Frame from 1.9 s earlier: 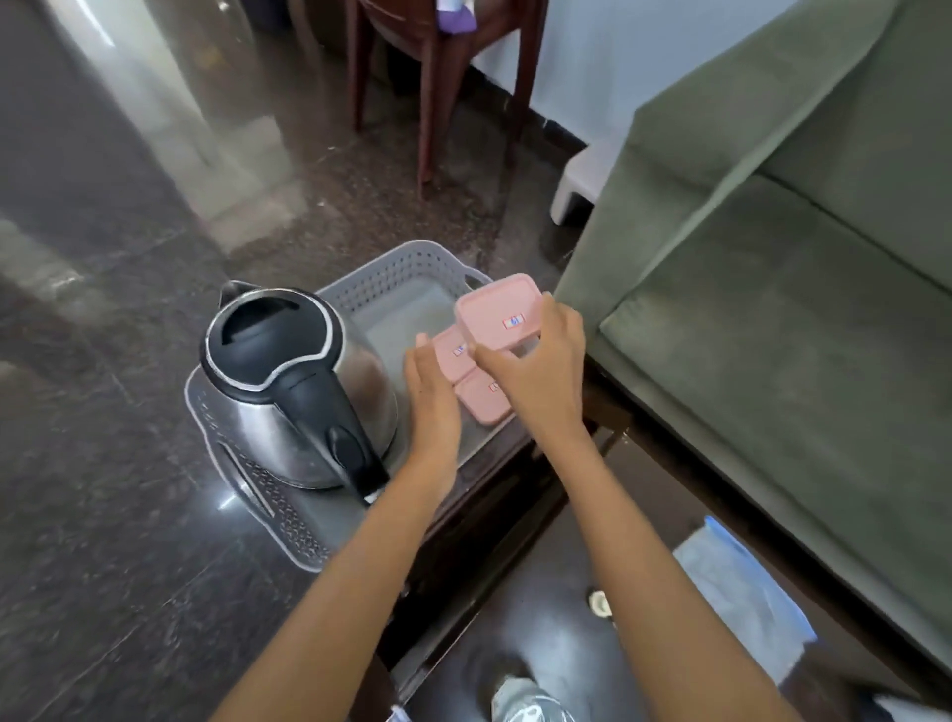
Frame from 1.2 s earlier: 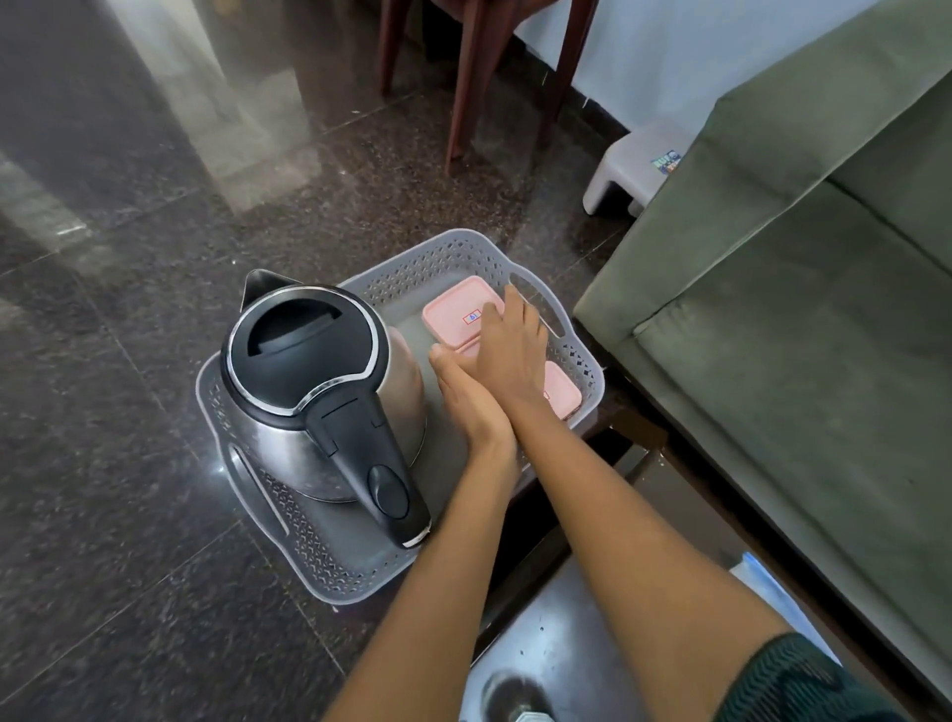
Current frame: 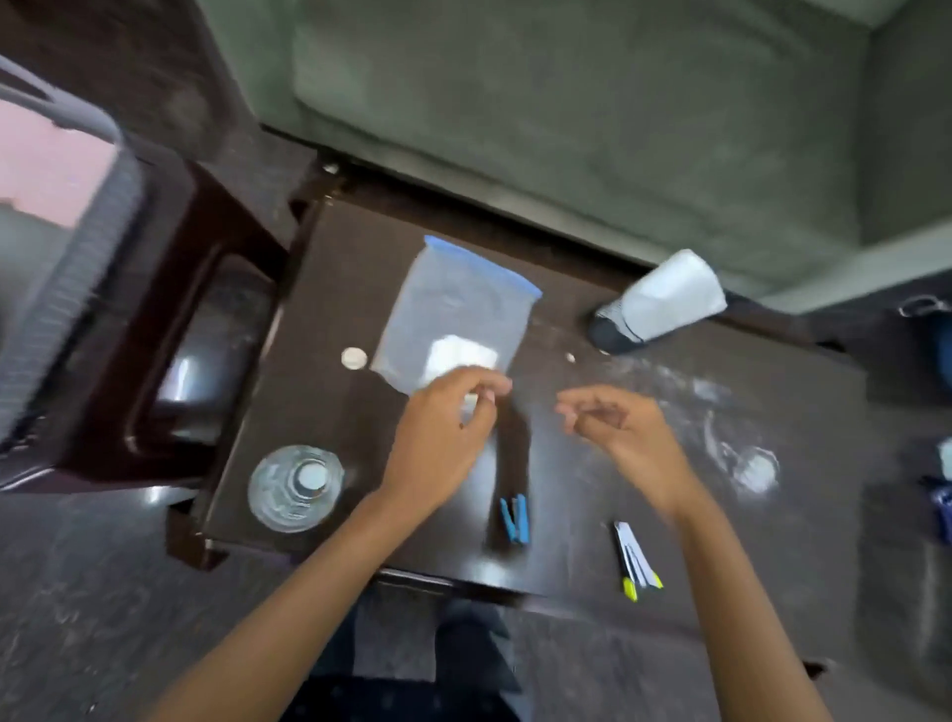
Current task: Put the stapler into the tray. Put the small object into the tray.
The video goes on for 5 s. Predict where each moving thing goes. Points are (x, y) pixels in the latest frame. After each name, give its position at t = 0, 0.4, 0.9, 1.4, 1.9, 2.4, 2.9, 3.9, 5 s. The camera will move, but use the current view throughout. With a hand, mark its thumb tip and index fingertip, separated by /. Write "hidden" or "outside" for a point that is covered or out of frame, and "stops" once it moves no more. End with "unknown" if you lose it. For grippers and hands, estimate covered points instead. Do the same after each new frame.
blue stapler: (515, 520) (515, 520) (517, 493) (176, 228) outside outside outside outside outside
white and yellow stapler: (635, 560) (635, 560) (603, 534) (360, 266) outside outside outside outside outside
left hand: (484, 394)/(509, 391) (528, 505)/(521, 476) (530, 507)/(513, 472) (189, 228)/(166, 200) outside outside outside outside (310, 288)/(343, 270)
right hand: (569, 425)/(558, 415) (637, 548)/(647, 533) (599, 544)/(612, 544) (354, 285)/(352, 292) outside outside outside outside (364, 275)/(346, 269)

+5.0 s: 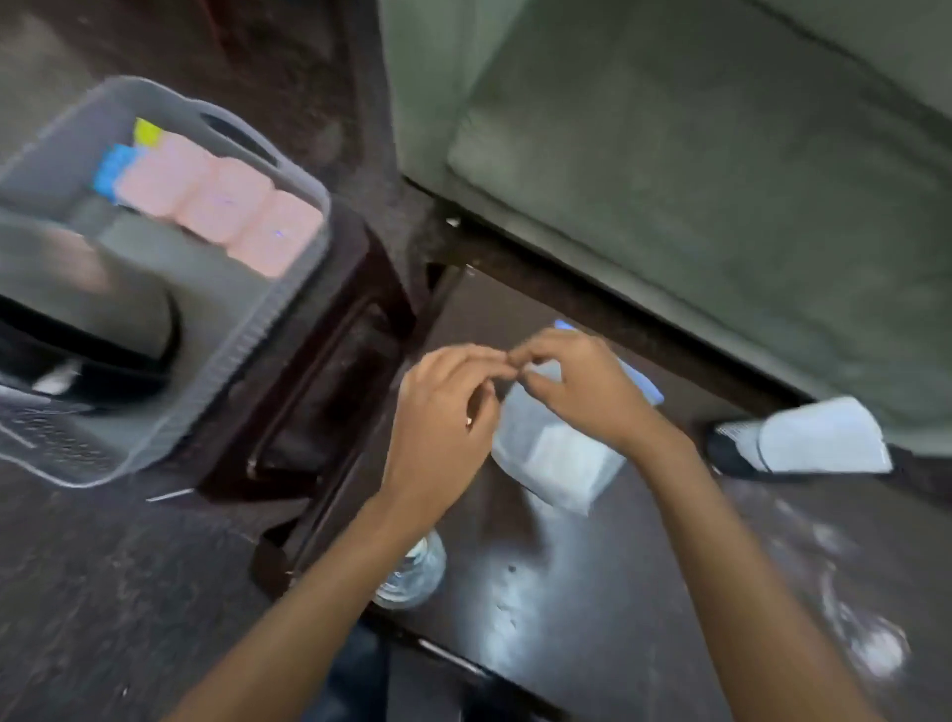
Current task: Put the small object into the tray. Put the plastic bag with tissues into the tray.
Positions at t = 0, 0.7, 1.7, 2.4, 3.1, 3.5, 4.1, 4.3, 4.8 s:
small cream cap-like object: (468, 429) (468, 429) (469, 429) (227, 250) hidden hidden (185, 370) stops
small purple cap-like object: hidden hidden (505, 440) (360, 254) (239, 294) (222, 315) (197, 346) stops
zip bag with tissues: (568, 429) (568, 429) (568, 429) (568, 429) (568, 429) (568, 429) (568, 429) (568, 429) (595, 425)
left hand: (484, 388)/(514, 372) (688, 608)/(707, 605) (473, 450)/(463, 404) (222, 251)/(211, 233) (224, 314)/(224, 309) (204, 320)/(213, 311) (279, 243)/(301, 217) (468, 348)/(487, 343) (546, 401)/(531, 374)
right hand: (525, 375)/(506, 363) (816, 710)/(803, 662) (503, 443)/(497, 425) (356, 258)/(370, 249) (229, 283)/(233, 283) (223, 303)/(232, 300) (402, 304)/(380, 298) (542, 401)/(530, 396) (637, 454)/(653, 454)

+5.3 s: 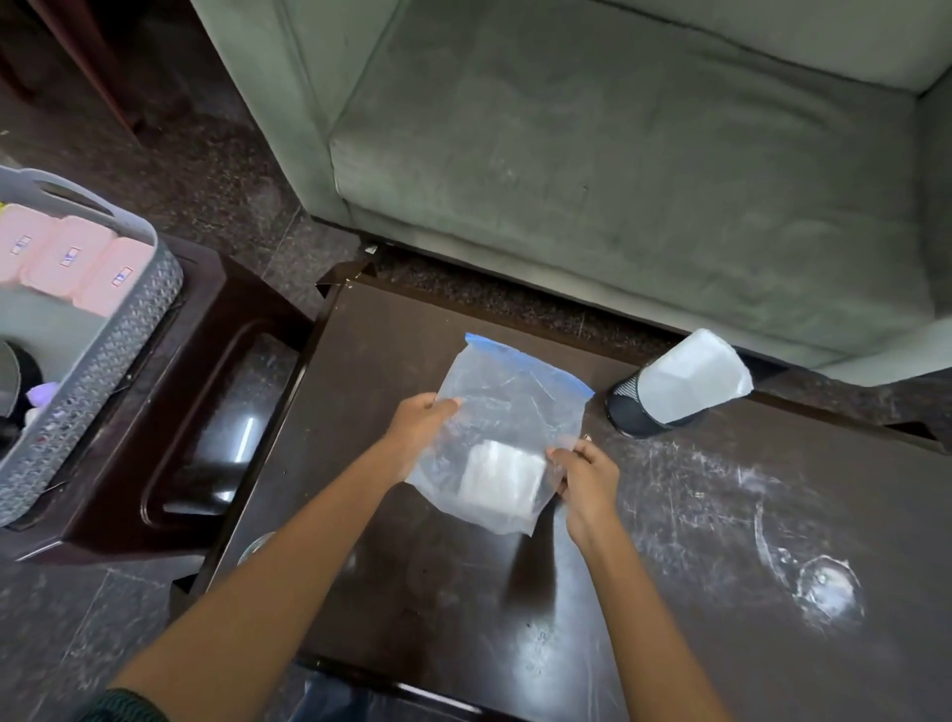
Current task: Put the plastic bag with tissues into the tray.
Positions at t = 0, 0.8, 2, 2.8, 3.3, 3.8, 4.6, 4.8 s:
zip bag with tissues: (501, 435) (478, 449) (461, 462) (475, 462) (480, 505) (482, 484) (271, 379) (59, 240)
left hand: (458, 403)/(461, 414) (428, 450)/(438, 402) (415, 418)/(412, 421) (417, 385)/(417, 395) (462, 397)/(454, 404) (477, 492)/(465, 428) (208, 376)/(214, 360) (115, 372)/(118, 365)
right hand: (546, 456)/(548, 444) (537, 477)/(543, 416) (522, 455)/(520, 448) (521, 445)/(535, 449) (471, 498)/(465, 474) (455, 477)/(464, 448) (304, 361)/(301, 336) (112, 229)/(87, 199)

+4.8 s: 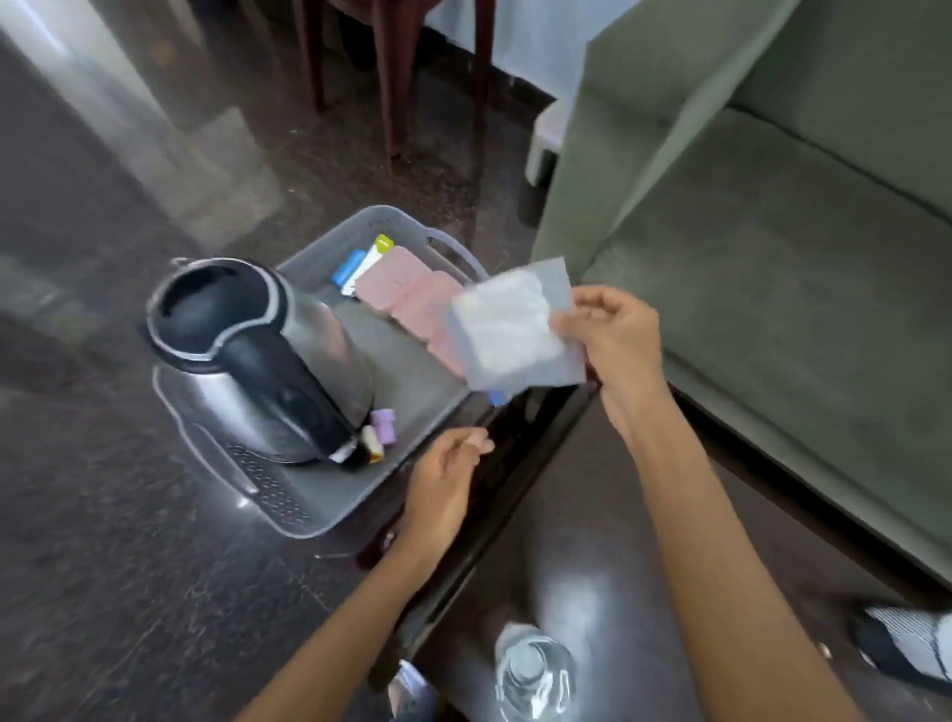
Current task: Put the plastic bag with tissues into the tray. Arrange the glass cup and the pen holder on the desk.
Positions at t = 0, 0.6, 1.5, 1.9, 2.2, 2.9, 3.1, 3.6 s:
zip bag with tissues: (515, 329) (414, 372) (411, 363) (411, 363) hidden hidden hidden hidden
clear glass cup: (533, 674) (533, 674) (524, 675) (611, 686) (772, 694) (791, 694) (798, 703) (806, 705)
black mesh pen holder with white paper: (904, 643) (904, 643) (904, 643) (904, 643) (941, 628) outside outside outside
left hand: (479, 437)/(492, 435) (447, 476)/(464, 459) outside/(534, 613) outside/(648, 650) outside/(799, 652) outside/(816, 652) outside/(825, 657) outside/(839, 662)
right hand: (550, 330)/(556, 308) (439, 340)/(433, 326) (821, 678)/(825, 645) outside (935, 642)/outside outside outside outside

